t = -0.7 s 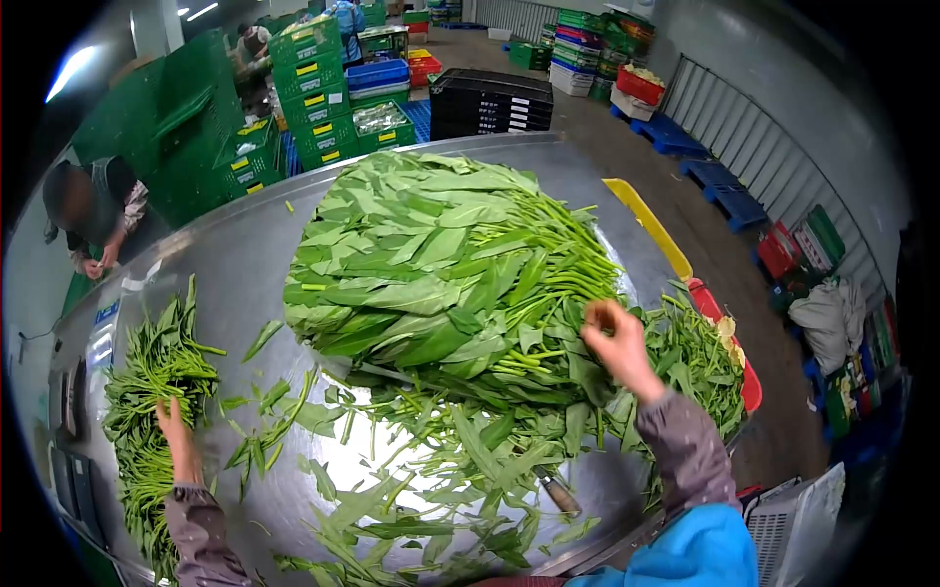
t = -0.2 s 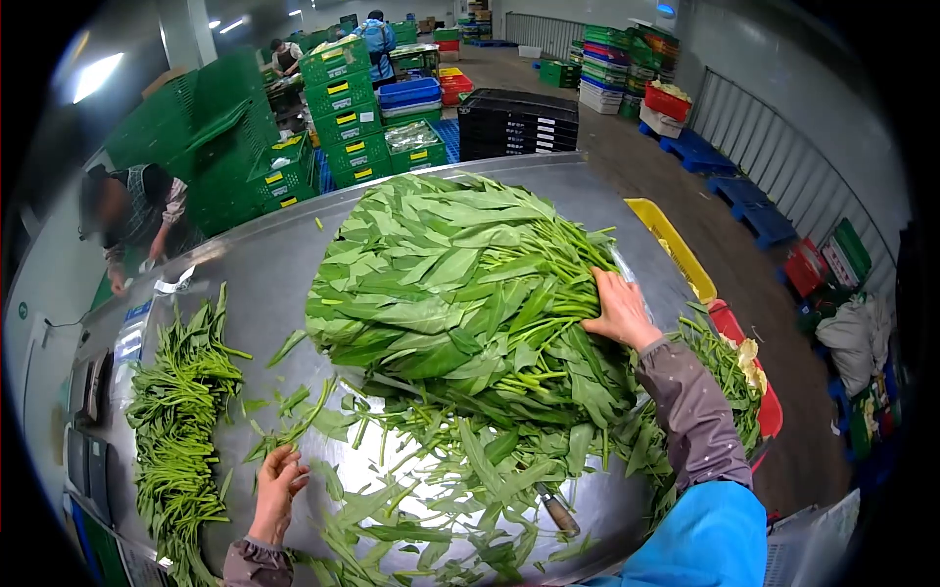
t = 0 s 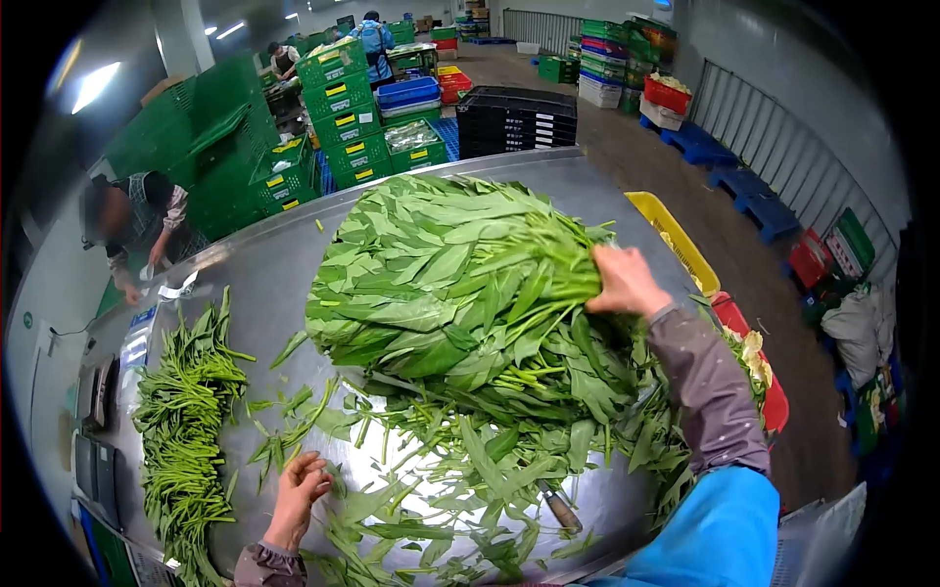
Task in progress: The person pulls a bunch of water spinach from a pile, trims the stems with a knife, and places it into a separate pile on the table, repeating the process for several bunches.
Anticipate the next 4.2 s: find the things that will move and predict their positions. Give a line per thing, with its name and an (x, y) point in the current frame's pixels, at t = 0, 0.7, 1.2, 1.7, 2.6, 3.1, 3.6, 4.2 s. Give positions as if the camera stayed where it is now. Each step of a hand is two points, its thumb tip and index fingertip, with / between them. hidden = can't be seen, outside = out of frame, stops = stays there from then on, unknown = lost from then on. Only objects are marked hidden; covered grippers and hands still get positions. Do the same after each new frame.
bunch of water spinach: (514, 267) (511, 222) (204, 350) (372, 516) (366, 519) (390, 515) (342, 550) (367, 560)
small knife with wooden handle: (552, 497) (552, 497) (552, 497) (552, 497) (552, 497) (552, 497) (561, 503) (421, 504)
left hand: (316, 471)/(313, 456) (355, 500)/(357, 484) (331, 534)/(329, 481) outside/(411, 586) (408, 577)/(399, 557) (433, 557)/(462, 546) (368, 537)/(369, 493) (402, 555)/(413, 520)
right hand: (593, 296)/(599, 254) (630, 252)/(640, 183) (353, 456)/(363, 328) (444, 545)/(417, 567) (453, 547)/(426, 559) (452, 582)/(442, 563) (552, 528)/(556, 509) (447, 524)/(448, 514)

